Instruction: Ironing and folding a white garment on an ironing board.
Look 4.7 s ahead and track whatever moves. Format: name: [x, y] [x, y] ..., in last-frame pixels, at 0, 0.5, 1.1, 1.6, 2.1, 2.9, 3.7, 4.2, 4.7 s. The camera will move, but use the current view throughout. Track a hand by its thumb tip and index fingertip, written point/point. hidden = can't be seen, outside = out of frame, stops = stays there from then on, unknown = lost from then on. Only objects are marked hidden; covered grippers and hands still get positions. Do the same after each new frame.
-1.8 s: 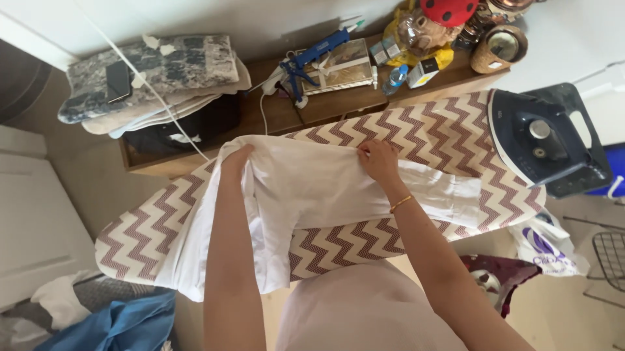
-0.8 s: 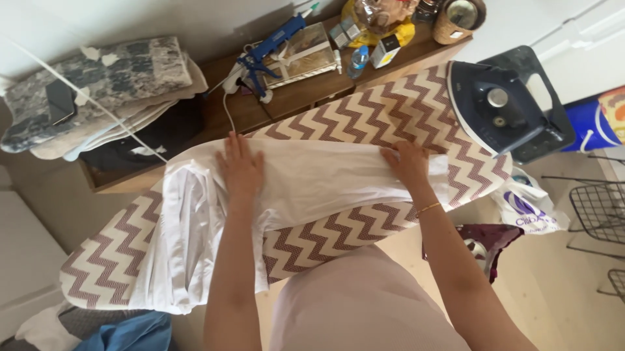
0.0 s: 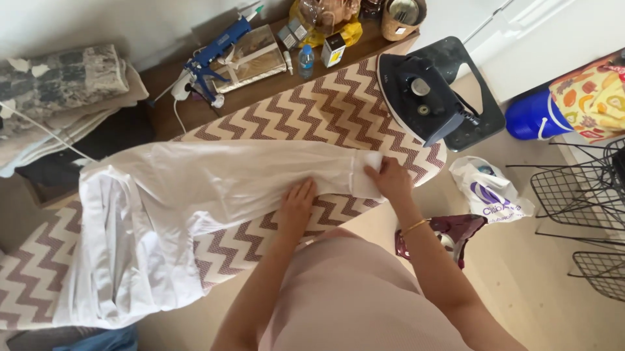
white long-sleeved shirt: [190, 200] [197, 200] [199, 211] [178, 221] [175, 219] [191, 216] [194, 207] [186, 210] [191, 209]
left hand: [309, 201]/[313, 183] [263, 209]/[269, 194] [235, 237]/[235, 218] [205, 260]/[197, 237] [203, 227]/[202, 207] [212, 154]/[210, 147] [218, 148]/[210, 147] [178, 154]/[174, 153] [174, 154]/[167, 154]
right hand: [366, 167]/[383, 163] [383, 156]/[394, 146] [290, 194]/[281, 180] [244, 231]/[240, 194] [228, 260]/[218, 245] [248, 163]/[253, 144] [216, 200]/[215, 169] [183, 202]/[185, 170] [174, 212]/[176, 181]

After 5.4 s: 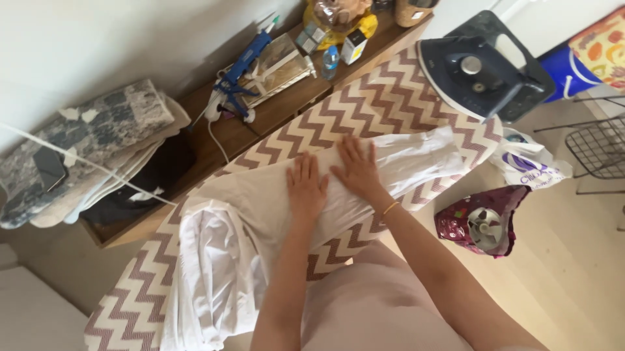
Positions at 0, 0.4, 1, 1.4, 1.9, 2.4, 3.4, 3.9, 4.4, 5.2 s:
white long-sleeved shirt: [269, 222] [297, 220] [297, 220] [297, 220] [297, 220] [297, 220] [289, 218] [275, 219] stops
dark blue steam iron: [471, 76] [471, 76] [482, 79] [458, 77] [408, 63] [465, 110] [458, 109] [442, 109] [405, 125] [304, 87]
left hand: [326, 173]/[312, 154] [382, 173]/[370, 150] [464, 161]/[454, 140] [463, 164]/[453, 142] [450, 161]/[436, 144] [412, 162]/[398, 152] [413, 180]/[403, 185] [396, 185]/[379, 194] [362, 162]/[357, 156] [350, 170]/[341, 160]
right hand: [333, 164]/[341, 137] [409, 156]/[422, 132] [517, 66]/[532, 42] [473, 59]/[494, 50] [454, 70]/[445, 33] [516, 112]/[494, 94] [516, 106]/[490, 94] [486, 106]/[478, 86] [428, 123]/[431, 101] [327, 93]/[334, 60]

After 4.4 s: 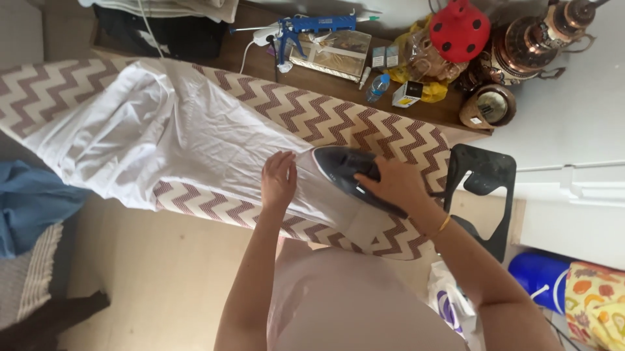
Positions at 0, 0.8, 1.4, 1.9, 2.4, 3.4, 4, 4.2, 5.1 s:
dark blue steam iron: [359, 175] [301, 65] [299, 172] [305, 161] [281, 149] [255, 126] [210, 164] [193, 154] [202, 103]
left hand: [292, 163]/[293, 156] [278, 160]/[279, 146] [258, 121]/[262, 106] [234, 101]/[230, 91] [225, 97]/[217, 87] [217, 87]/[217, 80] [216, 89]/[216, 80] [217, 88]/[216, 81] [199, 67]/[202, 72]
right hand: [357, 179]/[380, 168] [295, 77]/[328, 60] [284, 175]/[313, 173] [288, 155]/[317, 156] [261, 141]/[294, 147] [235, 113]/[267, 120] [195, 147]/[205, 163] [174, 135]/[187, 154] [183, 73]/[192, 93]

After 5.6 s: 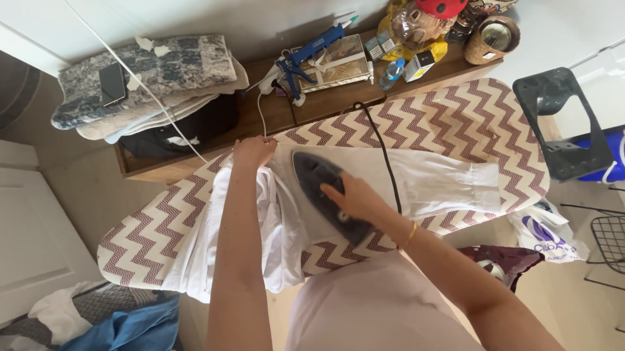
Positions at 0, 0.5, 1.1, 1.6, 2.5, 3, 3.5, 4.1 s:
white long-sleeved shirt: [296, 205] [295, 207] [297, 204] [298, 206] [298, 206] [298, 206] [292, 204] [309, 205]
dark blue steam iron: [332, 195] [323, 170] [361, 221] [394, 207] [374, 193] [360, 194] [415, 213] [508, 186]
left hand: [273, 142]/[266, 143] [274, 142]/[267, 145] [269, 140]/[263, 146] [288, 147]/[285, 134] [298, 153]/[295, 139] [296, 151]/[294, 138] [270, 144]/[263, 144] [398, 205]/[400, 204]
right hand: [323, 188]/[341, 184] [310, 153]/[323, 166] [354, 215]/[369, 209] [394, 194]/[401, 207] [369, 182]/[386, 183] [350, 179]/[361, 184] [413, 226]/[431, 220] [519, 198]/[532, 188]

